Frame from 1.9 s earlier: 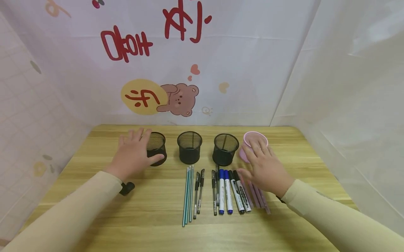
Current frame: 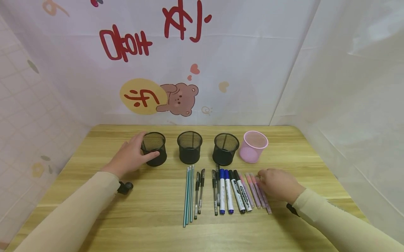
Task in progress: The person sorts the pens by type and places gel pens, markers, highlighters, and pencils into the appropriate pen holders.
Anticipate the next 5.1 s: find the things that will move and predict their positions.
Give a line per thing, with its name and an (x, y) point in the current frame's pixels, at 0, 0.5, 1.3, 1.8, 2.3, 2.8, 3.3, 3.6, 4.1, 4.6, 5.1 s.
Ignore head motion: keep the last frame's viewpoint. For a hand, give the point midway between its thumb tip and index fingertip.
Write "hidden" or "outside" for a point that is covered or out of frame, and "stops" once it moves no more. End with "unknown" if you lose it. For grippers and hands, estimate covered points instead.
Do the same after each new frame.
purple highlighter: (263, 195) (267, 197) (269, 197) (264, 184) (247, 176) (216, 164) (190, 152) (180, 146) (173, 137) (170, 137) (167, 142)
right hand: (260, 183) (261, 184) (260, 183) (256, 170) (242, 160) (215, 153) (192, 140) (183, 134) (179, 124) (176, 127) (171, 135)

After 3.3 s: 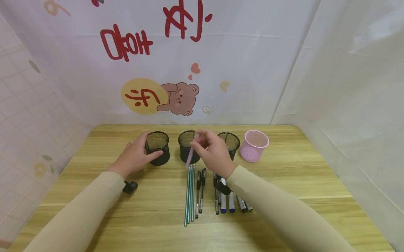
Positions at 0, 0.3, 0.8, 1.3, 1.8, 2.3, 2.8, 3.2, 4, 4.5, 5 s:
purple highlighter: (191, 151) (181, 146) (174, 137) (171, 137) (167, 141) (165, 144) (159, 147) stops
right hand: (193, 139) (183, 133) (180, 124) (177, 127) (172, 134) (167, 141) (169, 141) (182, 140) (237, 160) (250, 172) (249, 176)

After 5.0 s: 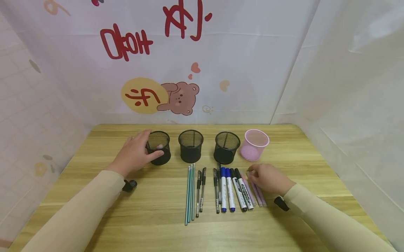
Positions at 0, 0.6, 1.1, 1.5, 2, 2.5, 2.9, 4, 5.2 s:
purple highlighter with pink cap: (259, 190) (262, 190) (265, 190) (266, 190) (259, 180) (245, 168) (234, 161) (198, 145) (177, 136)
right hand: (250, 176) (253, 177) (253, 179) (254, 176) (250, 165) (242, 155) (234, 150) (205, 135) (185, 128)

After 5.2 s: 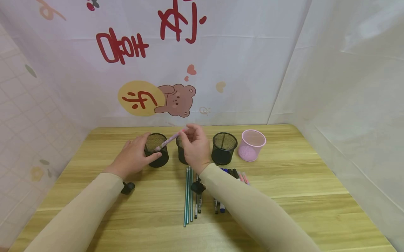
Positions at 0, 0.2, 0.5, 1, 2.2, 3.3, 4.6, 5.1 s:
purple highlighter with pink cap: (174, 137) (172, 138) (171, 139) (171, 139) (151, 148) stops
right hand: (182, 129) (181, 130) (179, 131) (177, 134) (172, 143) (181, 142) (220, 157) (241, 169)

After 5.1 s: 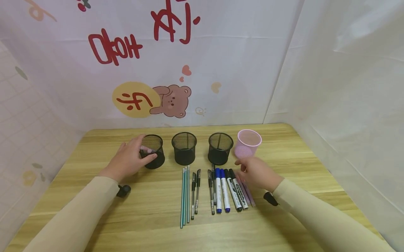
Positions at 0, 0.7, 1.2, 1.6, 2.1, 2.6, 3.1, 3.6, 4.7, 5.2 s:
purple highlighter with pink cap: (248, 190) (248, 190) (250, 191) (252, 191) (253, 189) (252, 185) (248, 179) (240, 173) (214, 163) (203, 158)
right hand: (237, 169) (241, 179) (241, 179) (243, 179) (243, 178) (241, 172) (240, 166) (236, 162) (215, 152) (205, 148)

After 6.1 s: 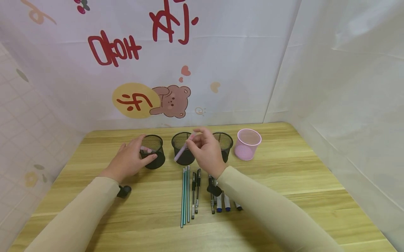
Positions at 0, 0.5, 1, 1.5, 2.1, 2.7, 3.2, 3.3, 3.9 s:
purple highlighter with pink cap: (184, 147) (179, 140) (172, 138) (167, 139) (163, 144) (152, 144) stops
right hand: (189, 137) (183, 131) (178, 129) (174, 132) (169, 138) (167, 143) (175, 143) (179, 142) (212, 155)

